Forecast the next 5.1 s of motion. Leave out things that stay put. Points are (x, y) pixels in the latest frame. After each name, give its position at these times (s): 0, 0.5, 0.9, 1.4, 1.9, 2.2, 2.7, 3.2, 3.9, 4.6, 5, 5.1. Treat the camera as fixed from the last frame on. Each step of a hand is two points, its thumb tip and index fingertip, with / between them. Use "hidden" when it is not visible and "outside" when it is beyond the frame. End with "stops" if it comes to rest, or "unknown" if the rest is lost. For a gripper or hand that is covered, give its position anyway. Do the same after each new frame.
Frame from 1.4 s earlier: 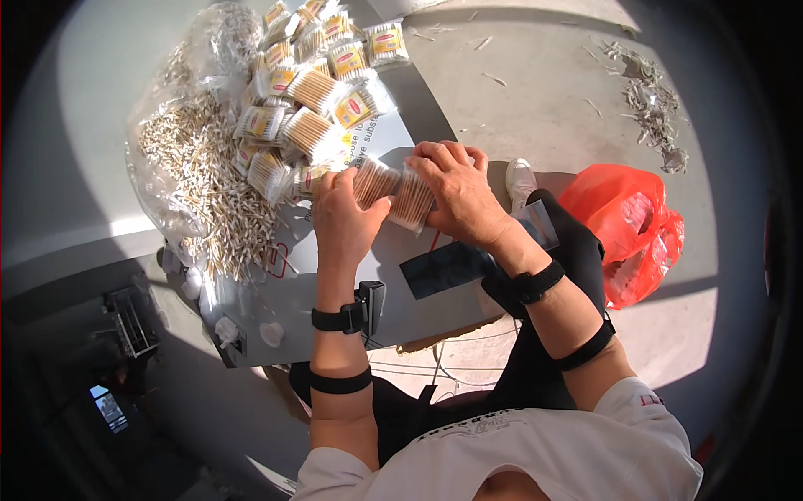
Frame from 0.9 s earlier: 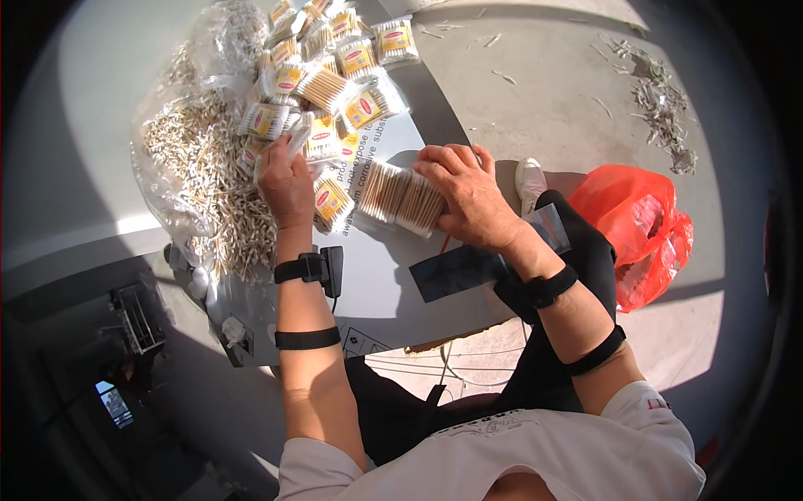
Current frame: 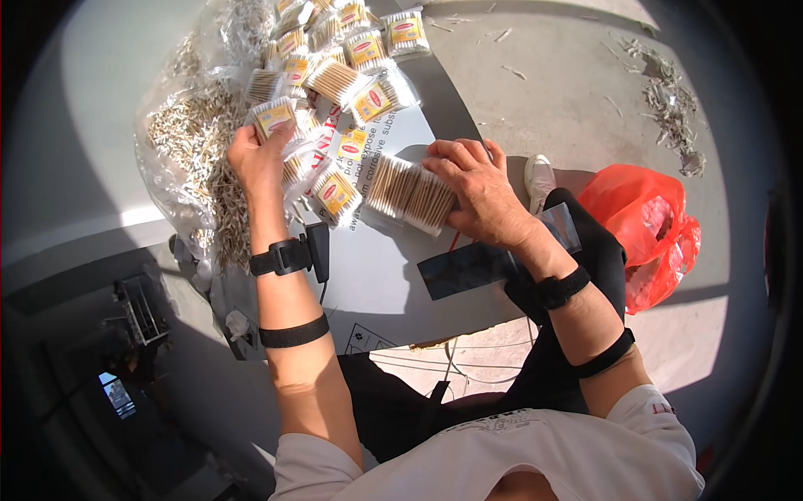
cotton swab pack: (426, 202) (426, 203) (426, 202) (419, 203) (425, 203) (422, 202) (422, 200) (425, 199) (424, 199) (415, 192) (370, 185) (365, 172)
cotton swab pack: (391, 185) (391, 185) (391, 185) (391, 185) (391, 185) (391, 185) (388, 184) (365, 168) stops
small yellow label: (353, 145) (354, 144) (364, 207) (373, 277) stops
cotton swab pack: (274, 119) (270, 88) stops
cotton swab pack: (334, 80) (334, 80) (334, 80) (334, 80) (337, 88) (344, 93) (342, 85) (342, 85) (355, 111) (358, 103) stops
cotton swab pack: (374, 101) (374, 101) (374, 101) (374, 101) (382, 116) (380, 123) stops
left hand: (286, 118)/(273, 118) (351, 146)/(340, 141) (359, 202)/(349, 192) (364, 145)/(351, 101) (348, 139)/(350, 125) (342, 113)/(327, 94) (394, 205)/(367, 165) (347, 140)/(334, 123) (333, 122)/(328, 121) (425, 208)/(405, 184) (374, 201)/(373, 190) (364, 180)/(361, 169)

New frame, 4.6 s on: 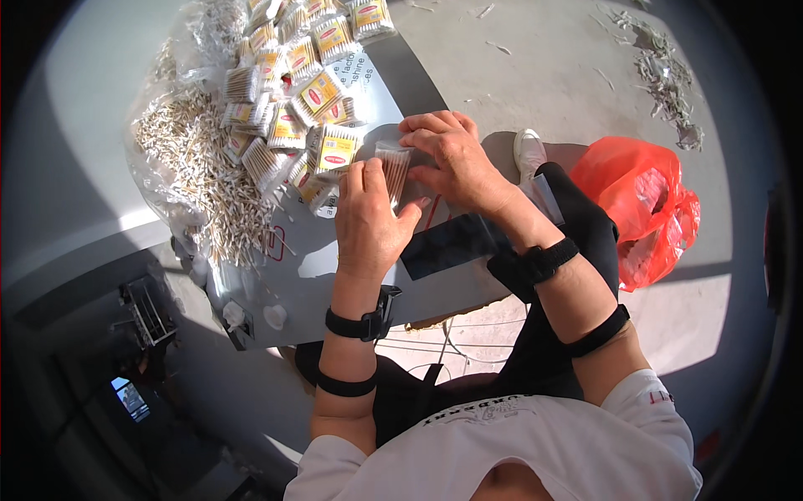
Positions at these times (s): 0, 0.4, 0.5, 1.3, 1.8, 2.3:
cotton swab pack: (391, 173) (346, 169) (340, 157) (311, 120) stops
cotton swab pack: (311, 183) (311, 183) (311, 183) (311, 183) (294, 179) (307, 181)
cotton swab pack: (266, 164) (266, 164) (266, 164) (247, 173) (254, 155) hidden
left hand: (399, 188)/(376, 165) (348, 185)/(347, 174) (335, 165)/(332, 153) (250, 188)/(250, 181) (316, 188)/(289, 179) (268, 100)/(237, 97)

